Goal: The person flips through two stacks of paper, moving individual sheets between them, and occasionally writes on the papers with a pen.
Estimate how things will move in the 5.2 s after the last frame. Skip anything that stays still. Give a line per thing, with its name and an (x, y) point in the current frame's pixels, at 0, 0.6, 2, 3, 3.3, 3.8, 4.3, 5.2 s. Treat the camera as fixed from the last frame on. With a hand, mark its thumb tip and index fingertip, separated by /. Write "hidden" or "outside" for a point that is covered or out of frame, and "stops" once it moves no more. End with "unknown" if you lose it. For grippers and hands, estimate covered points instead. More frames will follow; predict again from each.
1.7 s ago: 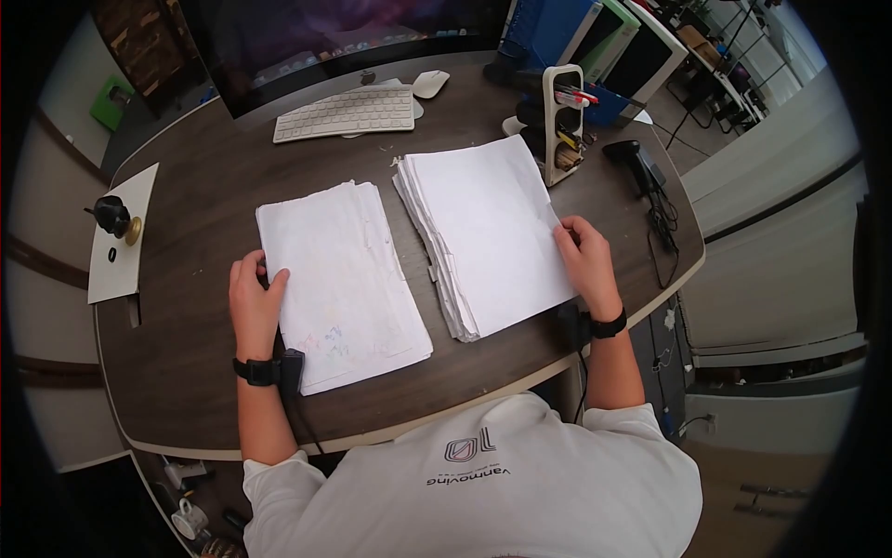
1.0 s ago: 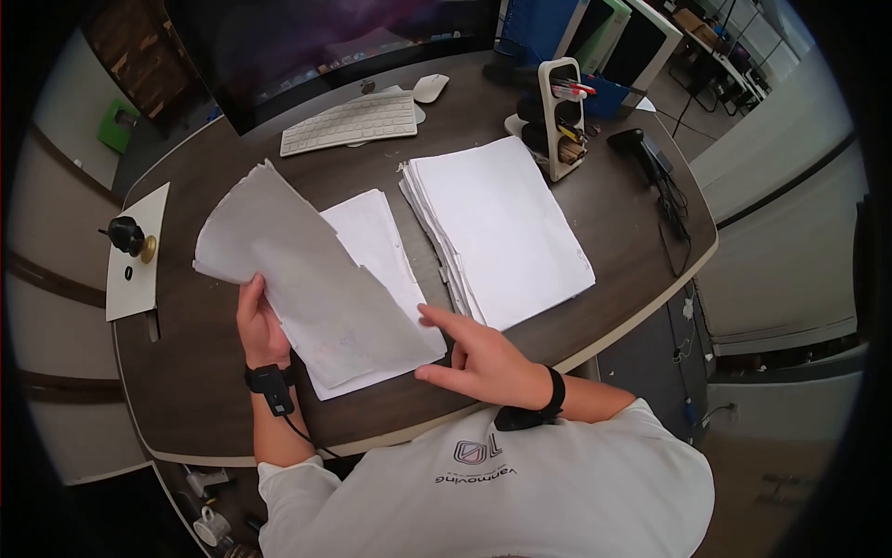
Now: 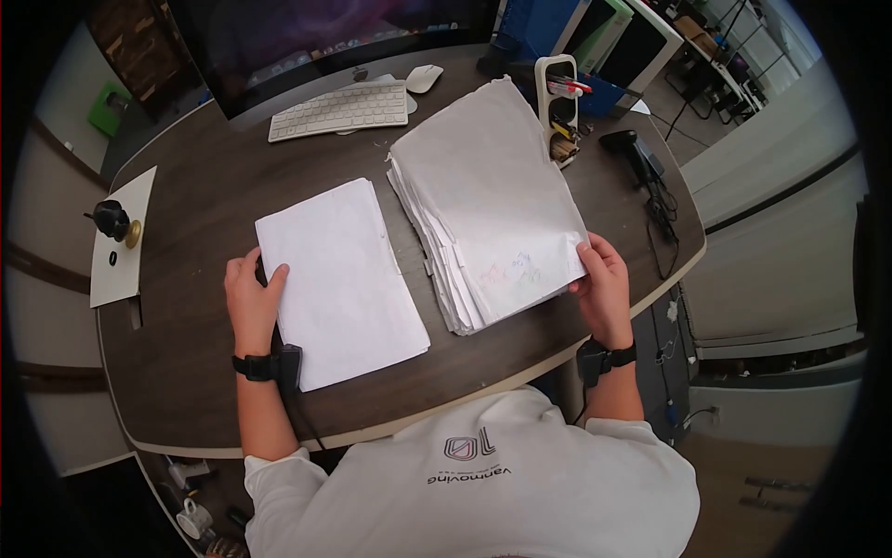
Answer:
white sheet with colored doodles: (491, 204) (485, 226) hidden hidden hidden hidden hidden hidden
blank sheet with creased corner: (341, 282) (341, 282) (509, 216) (490, 217) (482, 226) (486, 224) (486, 224) hidden
white sheet with yellow stain: hidden hidden (342, 282) (342, 282) (342, 282) (328, 281) (319, 305) (500, 215)
left hand: (278, 269)/(256, 249) (278, 270)/(260, 249) (284, 271)/(260, 252) (288, 275)/(260, 252) (290, 274)/(261, 254) (273, 272)/(247, 251) (234, 310)/(248, 277) (291, 275)/(260, 247)
right hand: (582, 242)/(570, 233) (565, 252)/(568, 236) (552, 202)/(549, 196) (538, 189)/(541, 191) (530, 206)/(542, 186) (455, 320)/(446, 302) (378, 358)/(383, 287) (544, 204)/(536, 208)

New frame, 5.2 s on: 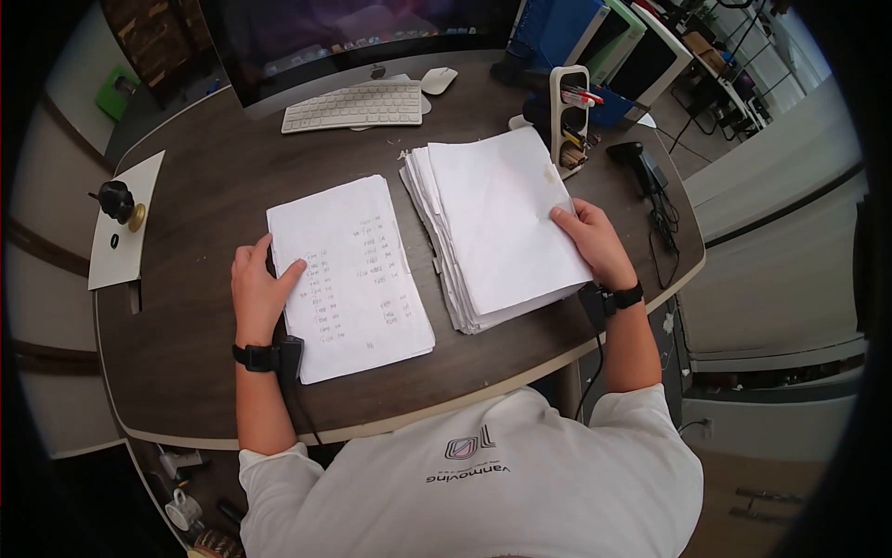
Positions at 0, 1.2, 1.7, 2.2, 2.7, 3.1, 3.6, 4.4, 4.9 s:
sheet with handwritten columns: (350, 276) (336, 280) (336, 289) (540, 212) (504, 224) stops
handwritten sheet marked LOVE: hidden hidden (346, 278) (346, 278) (346, 278) (346, 278) (346, 278) (345, 284) (337, 298)
left hand: (298, 267)/(269, 236) (271, 255)/(267, 221) (241, 276)/(254, 245) (293, 256)/(271, 234) (295, 260)/(274, 242) (282, 249)/(271, 244) (265, 246)/(263, 247) (282, 244)/(271, 256) (278, 269)/(266, 238)
right hand: (553, 209)/(545, 212) (428, 360)/(420, 325) (410, 340)/(409, 336) (591, 228)/(576, 222) (560, 218)/(555, 224) (558, 230)/(566, 227) (455, 333)/(453, 317) (402, 370)/(395, 364) (406, 385)/(402, 384)

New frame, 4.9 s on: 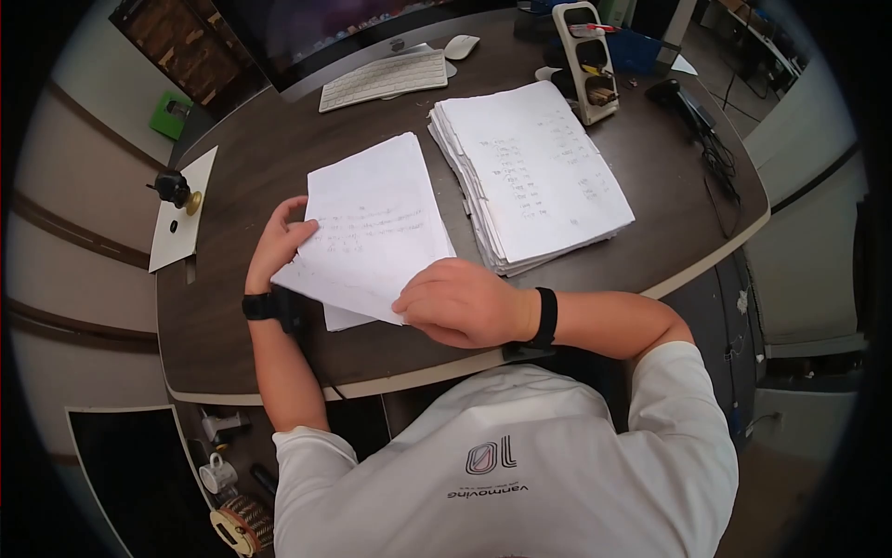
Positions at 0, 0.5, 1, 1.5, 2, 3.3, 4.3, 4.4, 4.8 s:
handwritten sheet marked LOVE: (365, 244) (355, 226) (394, 224) (532, 174) (533, 172) (503, 147) hidden hidden hidden
blank white sheet: hidden (386, 230) (386, 230) (386, 230) (386, 230) (357, 223) (552, 150) (538, 161) (527, 167)
left hand: (313, 224)/(306, 200) (279, 222)/(286, 173) (282, 214)/(300, 183) (333, 213)/(308, 193) (333, 214)/(309, 192) (284, 202)/(288, 199) (307, 203)/(301, 207) (303, 202)/(300, 209) (303, 199)/(298, 197)
right hand: (420, 320)/(409, 313) (428, 315)/(447, 246) (427, 211)/(429, 214) (556, 118)/(570, 125) (564, 130)/(591, 103) (395, 260)/(402, 198) (575, 105)/(576, 111) (559, 116)/(566, 121) (561, 124)/(582, 118)

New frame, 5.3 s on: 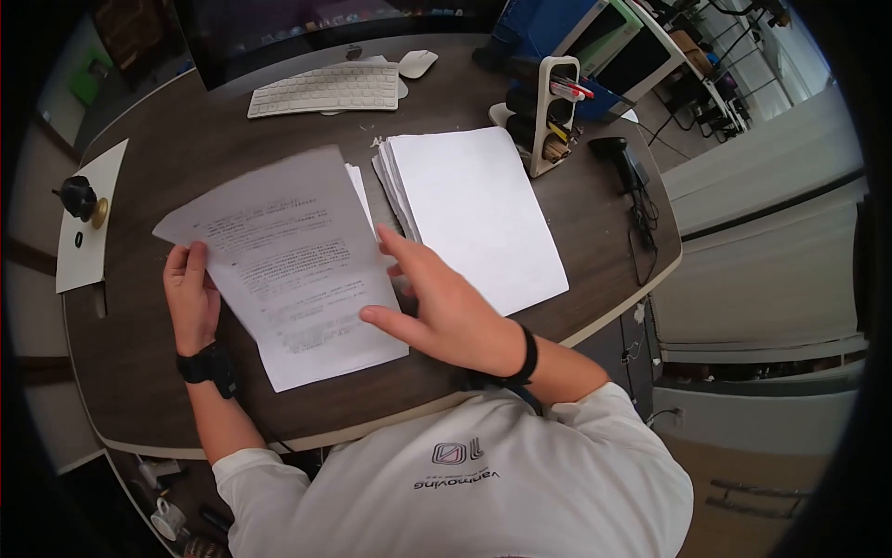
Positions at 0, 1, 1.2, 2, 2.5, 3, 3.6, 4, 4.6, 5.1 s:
printed text sheet: (290, 268) (488, 210) (484, 215) (484, 213) hidden hidden hidden hidden hidden hidden
printed text sheet: hidden (307, 275) (307, 275) (302, 261) (465, 216) (485, 214) (483, 228) stops
blank white sheet: hidden hidden hidden hidden (315, 274) (315, 274) (315, 274) (314, 277) (255, 243) (379, 217)
left hand: (199, 243)/(209, 239) (236, 242)/(228, 246) (235, 241)/(228, 246) (210, 238)/(218, 230) (240, 249)/(224, 232) (250, 249)/(234, 247) (241, 242)/(235, 244) (239, 241)/(233, 243) (168, 241)/(174, 232) (312, 178)/(325, 177)
right hand: (370, 313)/(379, 246) (549, 181)/(541, 184) (543, 183)/(537, 187) (423, 358)/(422, 297) (545, 237)/(536, 222) (554, 226)/(547, 226) (522, 228)/(536, 191) (387, 178)/(399, 119) (445, 242)/(439, 196) (586, 208)/(555, 209)

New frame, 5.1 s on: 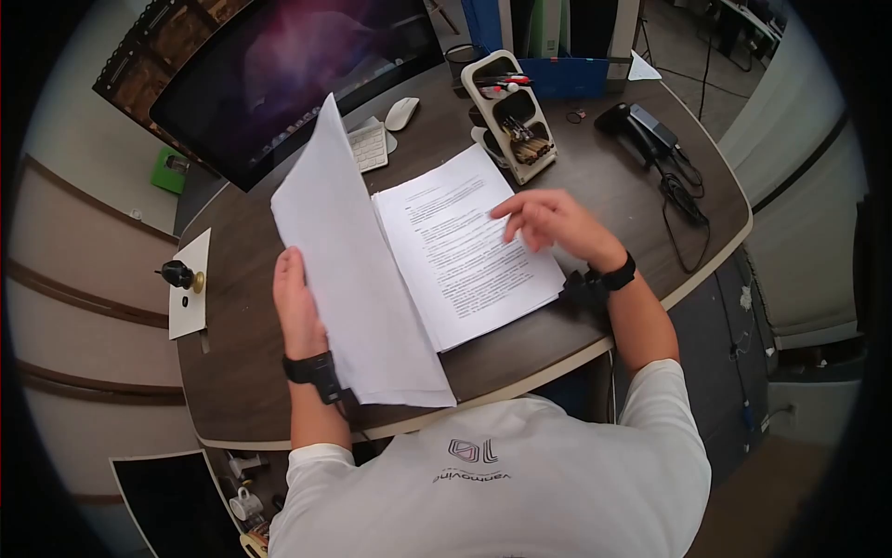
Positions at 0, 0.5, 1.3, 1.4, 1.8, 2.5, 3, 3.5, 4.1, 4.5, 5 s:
blank white sheet: (355, 262) (440, 232) (524, 115) (530, 123) (458, 209) (461, 245) (464, 247) (464, 247) (464, 247) (464, 247) hidden
sheet with pencil scribbles: hidden hidden (335, 307) (335, 307) (335, 307) (335, 307) (335, 307) (325, 318) (298, 322) (234, 362) (333, 274)
left hand: (292, 248)/(305, 245) (364, 221)/(372, 215) (383, 208)/(377, 205) (389, 213)/(377, 210) (390, 220)/(380, 216) (377, 232)/(367, 227) (323, 323)/(292, 326) (296, 333)/(293, 325) (283, 339)/(282, 330) (250, 366)/(247, 351) (315, 294)/(306, 280)
right hand: (515, 209)/(496, 219) (513, 190)/(500, 197) (590, 132)/(577, 126) (590, 133)/(575, 127) (530, 186)/(535, 194) (517, 223)/(529, 219) (499, 220)/(505, 197) (503, 216)/(504, 191) (494, 247)/(488, 210) (505, 227)/(490, 215) (408, 208)/(420, 203)

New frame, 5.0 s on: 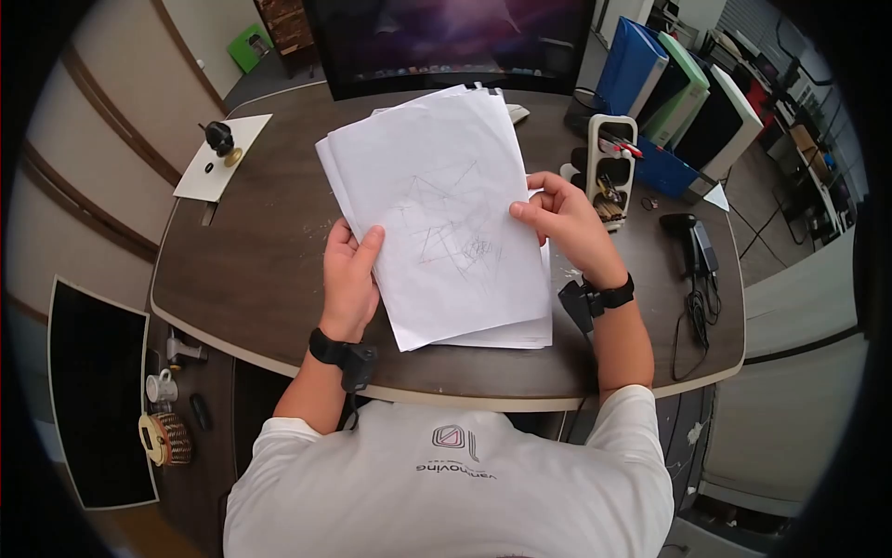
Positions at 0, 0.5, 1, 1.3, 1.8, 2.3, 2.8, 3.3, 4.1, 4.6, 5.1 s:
sheet with pencil scribbles: (446, 219) (516, 214) (708, 166) (512, 210) (494, 251) (635, 163) (492, 246) (487, 253) (476, 258) (459, 215) (471, 192)
thick stack of white paper: (488, 300) (488, 300) (488, 300) (488, 300) (488, 300) (488, 300) (488, 300) (484, 258) (473, 261) (465, 165) (472, 160)
left hand: (374, 227)/(369, 209) (404, 209)/(412, 211) (420, 211)/(419, 218) (423, 222)/(420, 224) (425, 225)/(426, 224) (424, 225)/(423, 224) (419, 228)/(419, 225) (452, 258)/(422, 245) (440, 276)/(437, 246) (411, 201)/(406, 170) (419, 205)/(405, 172)
right hand: (513, 201)/(518, 202) (567, 193)/(562, 194) (725, 167)/(708, 154) (547, 199)/(546, 206) (534, 234)/(547, 228) (686, 156)/(678, 162) (527, 214)/(547, 214) (517, 275)/(532, 270) (520, 272)/(526, 245) (518, 222)/(522, 193) (514, 223)/(534, 184)

